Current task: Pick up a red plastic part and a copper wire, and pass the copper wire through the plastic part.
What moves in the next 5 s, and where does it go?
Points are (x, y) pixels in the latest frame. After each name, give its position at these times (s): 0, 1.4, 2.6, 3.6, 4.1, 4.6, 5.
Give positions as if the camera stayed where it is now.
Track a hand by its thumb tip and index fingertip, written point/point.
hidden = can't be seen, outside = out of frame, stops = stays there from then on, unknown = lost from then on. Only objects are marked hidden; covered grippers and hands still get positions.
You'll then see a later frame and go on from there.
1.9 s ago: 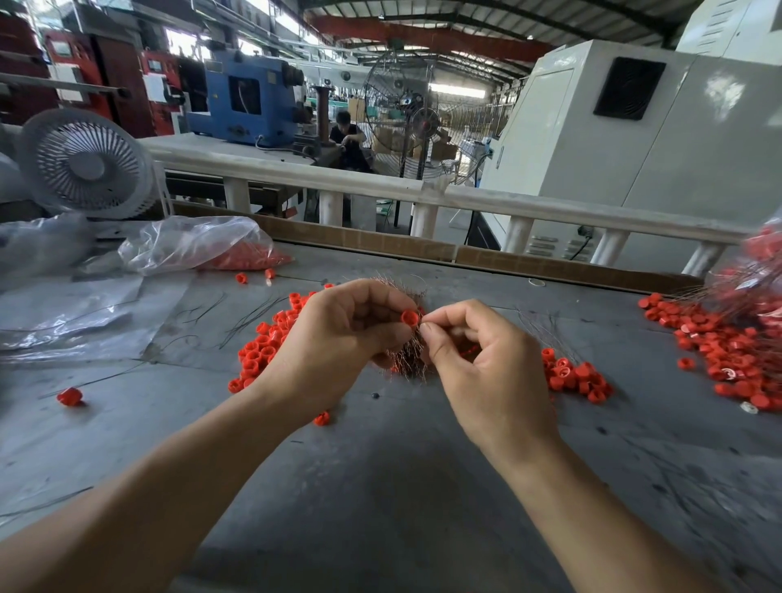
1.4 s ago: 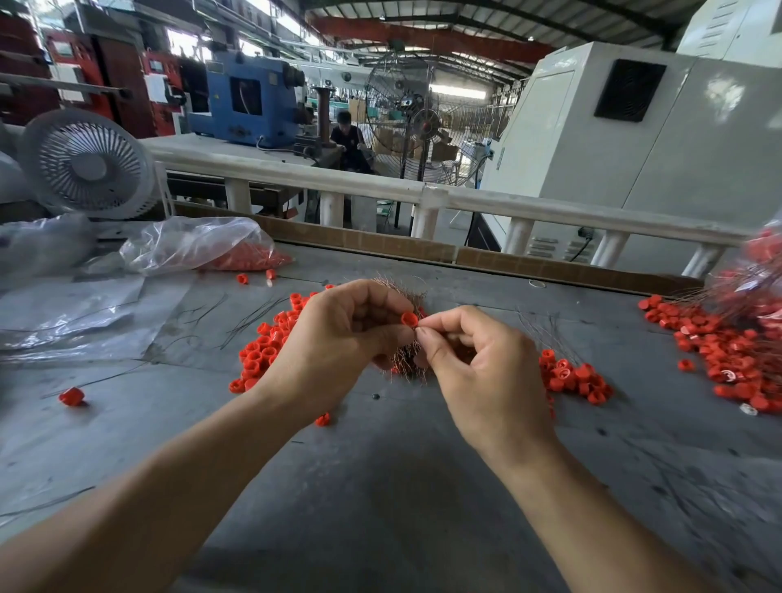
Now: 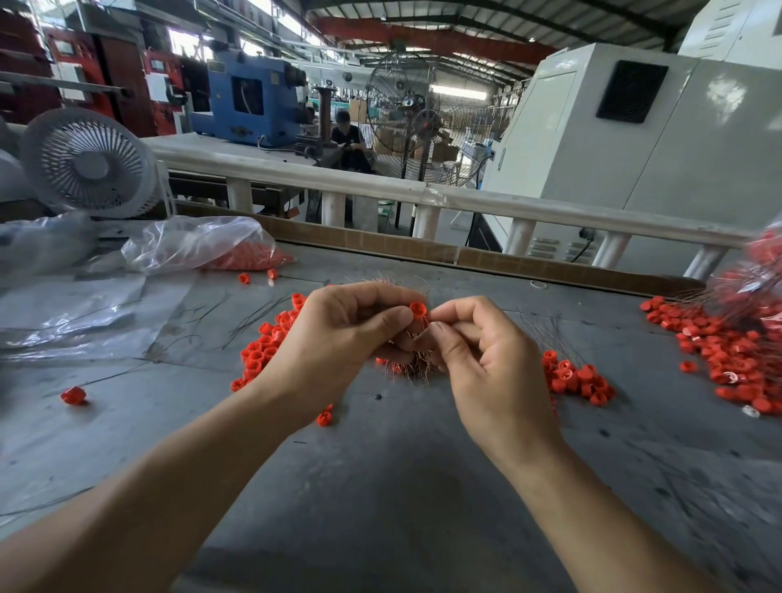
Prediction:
right hand: (434, 326)/(431, 322) (435, 328)/(427, 304) (498, 353)/(504, 350) (444, 316)/(448, 317) (445, 322)/(441, 328) (441, 323)/(430, 332) (442, 327)/(431, 308)

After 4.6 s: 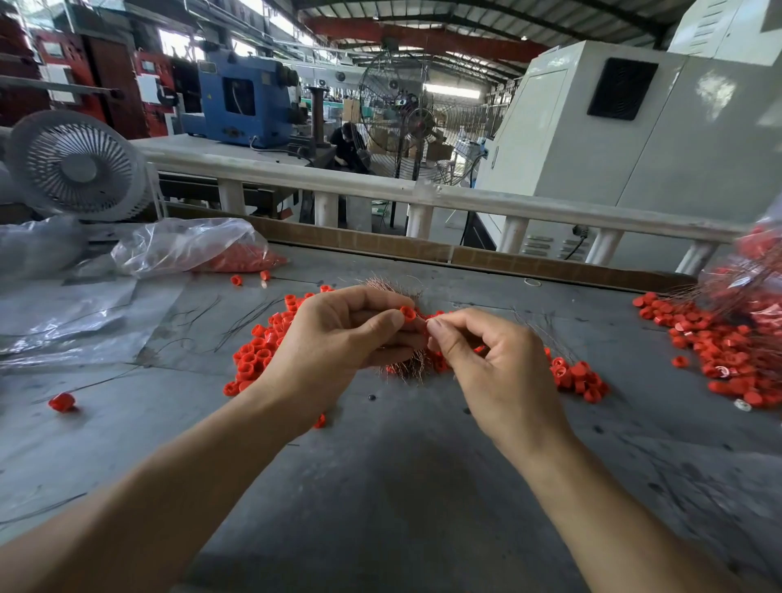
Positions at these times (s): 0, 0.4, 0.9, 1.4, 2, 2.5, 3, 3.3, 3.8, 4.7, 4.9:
red plastic cap: (407, 313) (405, 308) (407, 308) (408, 311) (412, 318) (410, 321) (411, 331) (410, 335) (409, 337) (412, 327) (413, 328)
thin copper wire: (413, 330) (411, 326) (412, 327) (413, 328) (417, 337) (418, 344) (419, 354) (419, 361) (419, 362) (421, 353) (420, 353)
small red plastic insert: (430, 320) (427, 320) (430, 315) (427, 314) (415, 317) (413, 321) (412, 330) (411, 334) (410, 336) (413, 326) (414, 327)
left hand: (398, 318)/(411, 308) (398, 312)/(411, 304) (399, 314)/(411, 305) (399, 317)/(412, 309) (400, 329)/(415, 320) (398, 331)/(414, 324) (397, 339)/(415, 334) (395, 340)/(417, 339) (394, 344)/(413, 341) (399, 335)/(415, 328) (401, 335)/(416, 327)
right hand: (434, 322)/(423, 332) (435, 326)/(424, 308) (440, 317)/(428, 320) (434, 323)/(427, 319) (425, 323)/(423, 320) (424, 324)/(419, 322) (420, 336)/(417, 336) (419, 340)/(417, 343) (416, 343)/(414, 348) (422, 331)/(419, 333) (421, 331)/(420, 334)

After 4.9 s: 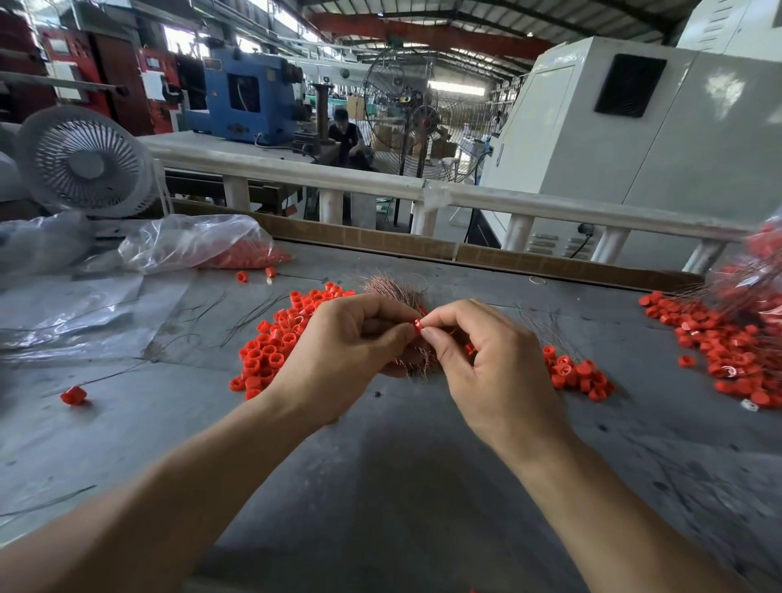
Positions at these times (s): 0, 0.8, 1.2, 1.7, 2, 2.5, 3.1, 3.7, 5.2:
red plastic cap: (418, 325) (420, 321) (424, 322) (423, 321) (426, 319) (427, 321) (425, 324) (420, 327) (433, 312)
thin copper wire: (425, 350) (422, 344) (425, 345) (424, 344) (424, 342) (426, 341) (424, 343) hidden (420, 331)
small red plastic insert: (419, 324) (421, 320) (425, 321) (424, 320) (427, 318) (429, 319) (426, 323) hidden (434, 312)
left hand: (406, 332)/(422, 324) (415, 330)/(423, 323) (415, 330)/(426, 324) (419, 332)/(424, 324) (420, 332)/(426, 323) (421, 330)/(431, 322) (414, 330)/(427, 327) (411, 327)/(423, 332) (415, 303)/(419, 328)
right hand: (427, 328)/(425, 331) (429, 327)/(426, 326) (432, 327)/(427, 324) (429, 328)/(429, 325) (431, 327)/(430, 325) (436, 328)/(435, 326) (434, 331)/(430, 326) (417, 334)/(422, 324) (427, 313)/(424, 298)

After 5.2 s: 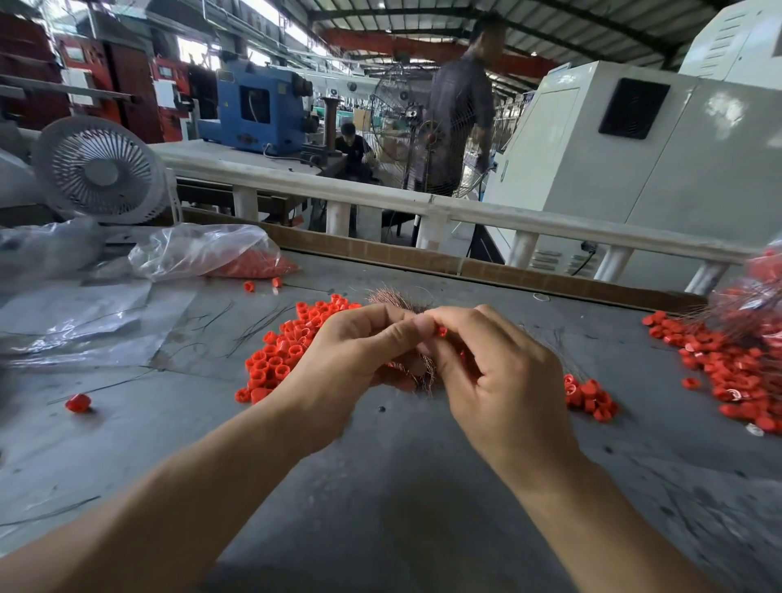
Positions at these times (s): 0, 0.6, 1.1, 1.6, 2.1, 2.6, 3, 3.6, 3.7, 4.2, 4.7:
red plastic cap: (441, 330) (415, 350) (423, 351) hidden hidden hidden hidden hidden hidden hidden hidden
thin copper wire: (428, 348) (407, 335) (401, 337) hidden hidden hidden hidden hidden hidden hidden hidden
small red plastic insert: (442, 330) (416, 350) hidden hidden hidden hidden hidden hidden hidden hidden hidden
thin copper wire: hidden hidden hidden hidden hidden hidden hidden hidden (425, 356) (413, 333) (417, 323)
left hand: (424, 321)/(426, 345) (412, 312)/(417, 322) (379, 302)/(383, 319) (343, 311)/(360, 332) (356, 310)/(367, 319) (360, 336)/(365, 338) (363, 348)/(374, 334) (370, 354)/(380, 336) (374, 351)/(382, 335) (407, 350)/(415, 352) (398, 309)/(397, 307)
right hand: (435, 331)/(433, 316) (403, 362)/(407, 337) (421, 360)/(411, 341) (426, 372)/(418, 355) (567, 353)/(569, 348) (537, 354)/(536, 347) (456, 370)/(455, 362) (432, 361)/(434, 368) (434, 357)/(437, 365) (427, 337)/(420, 326) (436, 338)/(424, 330)

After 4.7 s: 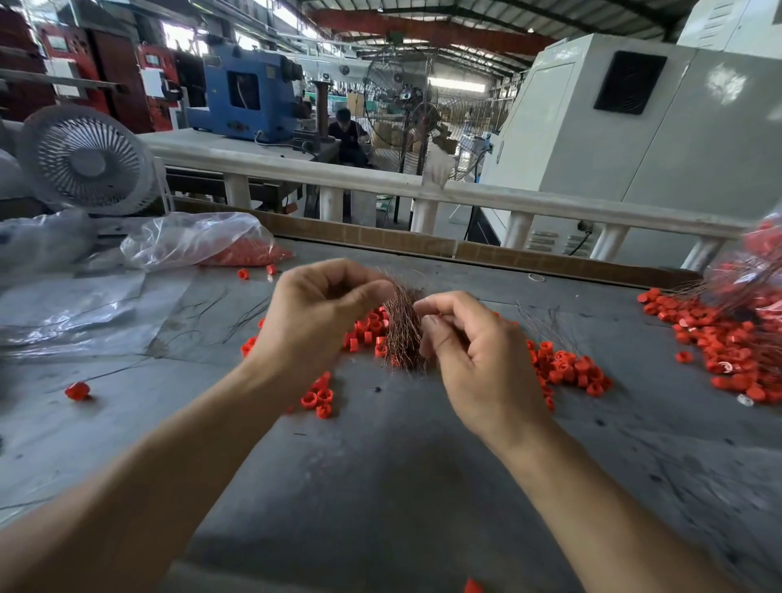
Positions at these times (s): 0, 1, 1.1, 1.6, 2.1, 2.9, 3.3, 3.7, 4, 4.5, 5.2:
thin copper wire: (409, 302) (422, 323) (427, 321) (420, 317) (421, 305) (418, 315) (421, 318) (422, 320) (423, 322) (423, 327) (422, 331)
left hand: (390, 288)/(389, 287) (371, 331)/(355, 343) (366, 349)/(357, 351) (370, 362)/(369, 356) (402, 325)/(410, 303) (400, 320)/(422, 302) (405, 321)/(421, 305) (399, 321)/(419, 307) (397, 318)/(420, 304) (399, 317)/(422, 307) (399, 312)/(418, 305)
right hand: (429, 317)/(416, 310) (432, 325)/(421, 328) (435, 325)/(425, 318) (431, 322)/(418, 320) (439, 314)/(427, 303) (427, 321)/(418, 317) (425, 323)/(419, 322) (426, 325)/(421, 328) (426, 326)/(421, 329) (433, 325)/(415, 317) (432, 338)/(417, 303)

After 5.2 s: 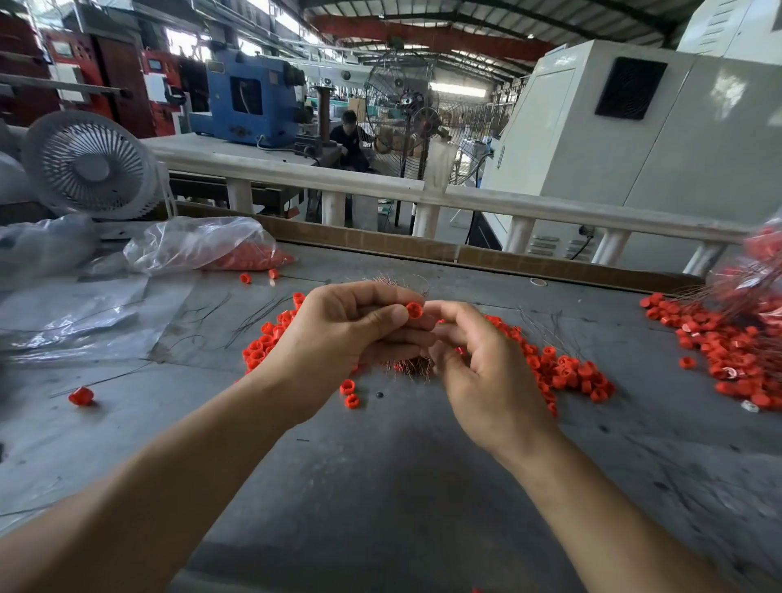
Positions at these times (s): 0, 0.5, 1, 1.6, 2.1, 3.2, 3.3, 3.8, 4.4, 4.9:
thin copper wire: (425, 336) (415, 329) (417, 330) (420, 331) (419, 332) (429, 338) (429, 339) (422, 339) (422, 332) (406, 334)
red plastic cap: (414, 309) (409, 307) (411, 309) (415, 310) (413, 311) (426, 317) (426, 317) (424, 318) (429, 316) (417, 321)
small red plastic insert: hidden hidden hidden (437, 324) (434, 321) (430, 316) (429, 316) (425, 317) (430, 316) (418, 321)
left hand: (402, 317)/(421, 310) (396, 314)/(414, 306) (399, 316)/(416, 308) (403, 315)/(421, 309) (403, 316)/(418, 309) (417, 325)/(430, 315) (416, 326)/(429, 317) (417, 323)/(428, 326) (415, 306)/(437, 353) (410, 297)/(439, 317)
right hand: (435, 343)/(420, 308) (494, 354)/(493, 358) (475, 364)/(479, 367) (435, 329)/(436, 324) (430, 331)/(431, 322) (431, 325)/(435, 323) (431, 326)/(432, 322) (426, 322)/(431, 316) (436, 315)/(437, 320) (414, 324)/(424, 309)

